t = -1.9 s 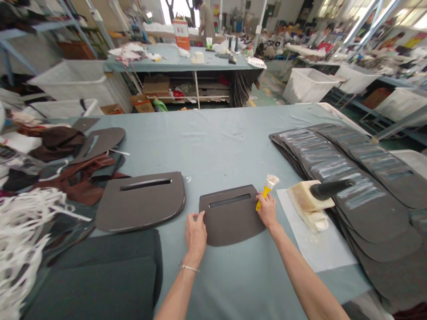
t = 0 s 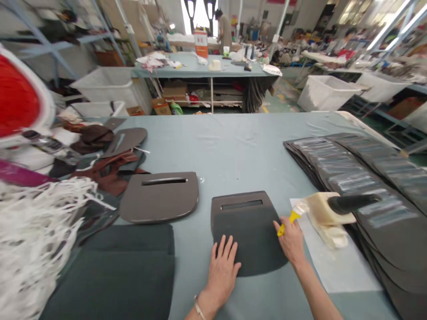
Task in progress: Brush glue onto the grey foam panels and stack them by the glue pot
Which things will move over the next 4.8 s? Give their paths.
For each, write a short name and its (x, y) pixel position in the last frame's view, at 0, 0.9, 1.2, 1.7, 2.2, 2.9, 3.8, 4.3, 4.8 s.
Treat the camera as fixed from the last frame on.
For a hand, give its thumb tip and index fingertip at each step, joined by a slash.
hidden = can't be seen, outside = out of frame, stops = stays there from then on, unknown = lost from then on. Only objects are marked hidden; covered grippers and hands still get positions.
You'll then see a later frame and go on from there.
yellow-handled glue brush: (292, 219) (122, 173) (170, 170) (187, 211) (157, 224) (171, 182) (196, 191) (195, 194) hidden
grey slotted foam panel: (161, 196) (161, 196) (161, 196) (161, 196) (161, 196) (161, 196) (156, 198) (169, 194) (216, 240)
dark green fabric piece: (250, 242) (235, 236) stops
left hand: (236, 262)/(239, 243) (139, 221)/(144, 210) (141, 220)/(145, 210) (140, 219)/(145, 211) (113, 211)/(125, 203) (132, 212)/(132, 200) (174, 189)/(176, 188) (160, 194)/(168, 189) (186, 237)/(192, 230)
right hand: (275, 223)/(278, 219) (116, 175)/(121, 175) (166, 168)/(172, 170) (188, 206)/(189, 212) (153, 224)/(157, 223) (166, 181)/(170, 181) (186, 193)/(186, 190) (188, 194)/(188, 194) unknown

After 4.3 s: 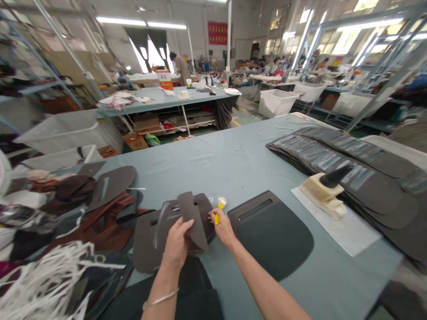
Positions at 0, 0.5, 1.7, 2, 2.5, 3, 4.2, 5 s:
yellow-handled glue brush: (219, 212) hidden (309, 210) (307, 209) (306, 209) (306, 210) (293, 194) (269, 168)
grey slotted foam panel: (255, 209) (255, 209) (255, 209) (255, 209) (255, 209) (255, 209) (254, 208) (238, 178)
grey slotted foam panel: (189, 223) (262, 250) (281, 239) (280, 242) (280, 242) (282, 241) (283, 241) (255, 197)
left hand: (195, 221)/(197, 214) (235, 254)/(235, 246) (253, 254)/(245, 251) (253, 253)/(245, 251) (254, 253)/(246, 250) (254, 254)/(247, 251) (247, 236)/(239, 234) (231, 196)/(225, 190)

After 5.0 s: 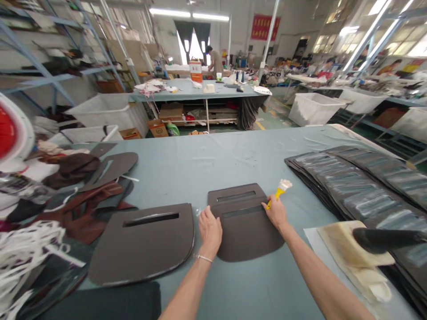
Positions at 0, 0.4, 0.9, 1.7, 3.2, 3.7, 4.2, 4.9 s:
yellow-handled glue brush: (278, 194) (285, 231) (232, 288) (299, 229) outside outside (249, 295) (78, 220)
grey slotted foam panel: (247, 229) (249, 228) (241, 214) stops
dark green fabric piece: (110, 305) outside (191, 317) (246, 263) (248, 255) stops
left hand: (216, 220)/(211, 210) outside outside/(200, 308) (235, 291)/(232, 267) unknown
right hand: (265, 203)/(268, 201) (266, 241)/(271, 239) outside (287, 241)/(284, 239) outside outside (217, 294)/(228, 271) (71, 222)/(84, 220)

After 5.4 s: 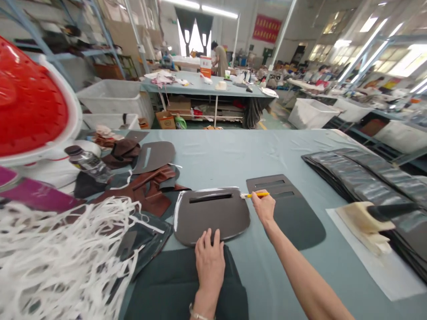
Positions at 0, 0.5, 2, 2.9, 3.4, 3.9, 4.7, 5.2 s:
yellow-handled glue brush: (255, 195) (199, 255) (253, 196) (270, 207) (275, 208) (346, 223) (329, 205) (329, 205)
grey slotted foam panel: (211, 215) (211, 215) (211, 215) (205, 217) (225, 221) (275, 235) (285, 227) (287, 226)
left hand: (219, 244)/(219, 231) (184, 224)/(187, 219) (205, 226)/(203, 220) (246, 204)/(242, 205) (276, 224)/(266, 211) (283, 230)/(278, 223) (276, 225)/(268, 226) (274, 225)/(269, 227)
right hand: (256, 195)/(256, 197) (201, 252)/(199, 253) (253, 195)/(252, 194) (263, 211)/(258, 206) (266, 211)/(264, 209) (333, 221)/(335, 220) (319, 209)/(319, 208) (318, 209)/(319, 208)

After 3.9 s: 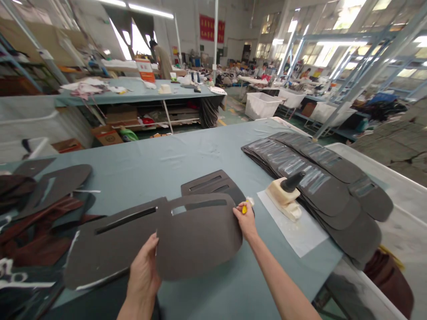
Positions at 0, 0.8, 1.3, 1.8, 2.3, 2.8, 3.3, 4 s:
yellow-handled glue brush: (246, 206) (252, 189) (252, 189) (251, 190) (251, 189) (245, 186) (241, 206) (235, 209)
grey slotted foam panel: (199, 236) (222, 218) (222, 217) (221, 218) (222, 217) (223, 217) (223, 214) (220, 204)
dark green fabric piece: (93, 304) (93, 304) (93, 304) (93, 304) (93, 304) (93, 304) outside (204, 252)
left hand: (159, 240)/(162, 232) (196, 225)/(191, 229) (195, 226)/(192, 229) (195, 226)/(192, 229) (195, 227)/(192, 228) (197, 227)/(201, 215) outside (205, 251)/(198, 240)
right hand: (235, 208)/(239, 206) (244, 196)/(245, 194) (244, 196)/(246, 194) (244, 196)/(245, 194) (243, 196)/(245, 194) (244, 197)/(239, 195) (230, 220)/(236, 219) (230, 225)/(230, 224)

